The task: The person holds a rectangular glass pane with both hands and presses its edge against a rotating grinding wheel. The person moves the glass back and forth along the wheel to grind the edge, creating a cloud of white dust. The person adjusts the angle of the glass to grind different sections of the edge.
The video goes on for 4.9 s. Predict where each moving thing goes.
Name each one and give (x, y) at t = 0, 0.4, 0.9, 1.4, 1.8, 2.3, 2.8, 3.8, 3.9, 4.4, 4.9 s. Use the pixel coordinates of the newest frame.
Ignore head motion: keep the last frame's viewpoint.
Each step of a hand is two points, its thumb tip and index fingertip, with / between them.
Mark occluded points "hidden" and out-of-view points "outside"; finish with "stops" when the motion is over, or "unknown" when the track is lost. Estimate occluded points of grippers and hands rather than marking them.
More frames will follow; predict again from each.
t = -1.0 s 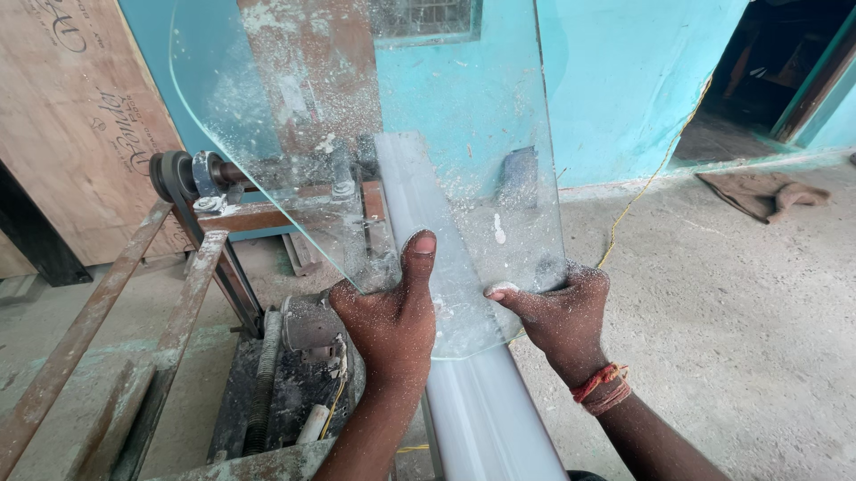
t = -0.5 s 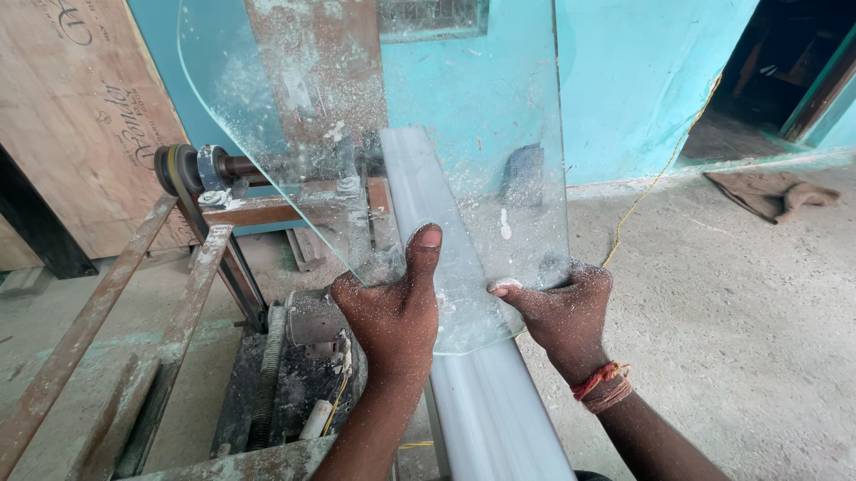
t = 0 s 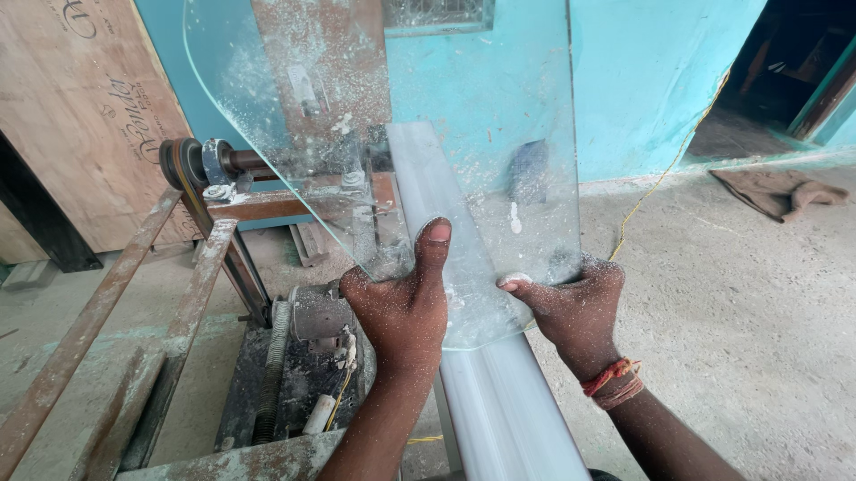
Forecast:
clear glass pane: (416, 134) (426, 133) (427, 136) (436, 131) (441, 132) (438, 129) (441, 131) (445, 128) (443, 128) (434, 130) (431, 130)
left hand: (443, 233)/(381, 225) (448, 231)/(396, 220) (449, 230)/(411, 222) (455, 219)/(422, 208) (458, 216)/(430, 206) (455, 212)/(417, 205) (460, 208)/(438, 204) (459, 208)/(431, 207) (458, 209)/(428, 205) (450, 213)/(415, 209) (450, 214)/(411, 206)

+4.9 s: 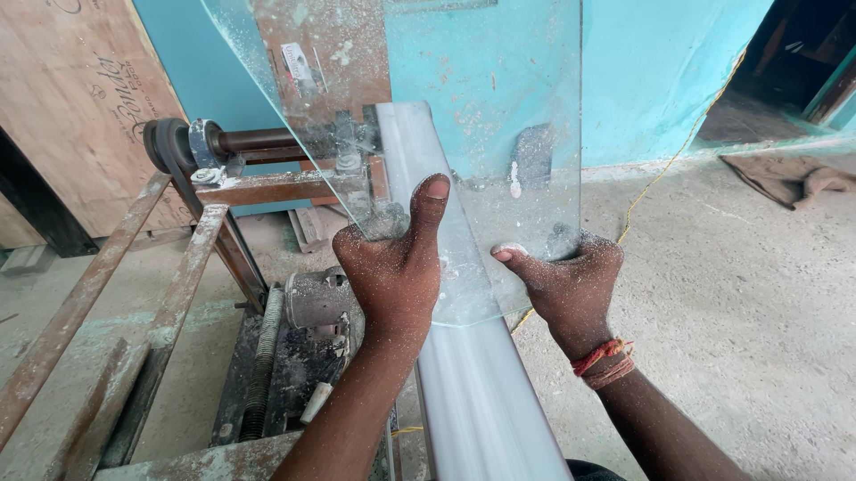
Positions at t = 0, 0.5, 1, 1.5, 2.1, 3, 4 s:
clear glass pane: (424, 102) (425, 101) (421, 102) (405, 104) (358, 119) (370, 115) (379, 112)
left hand: (442, 191)/(402, 183) (442, 188)/(408, 180) (438, 190)/(392, 190) (432, 194)/(366, 196) (395, 193)/(340, 202) (407, 200)/(350, 207) (416, 198)/(365, 194)
right hand: (498, 250)/(531, 270) (498, 250)/(527, 256) (497, 248)/(532, 263) (495, 251)/(529, 252) (471, 253)/(520, 263) (478, 255)/(521, 261) (485, 255)/(525, 259)

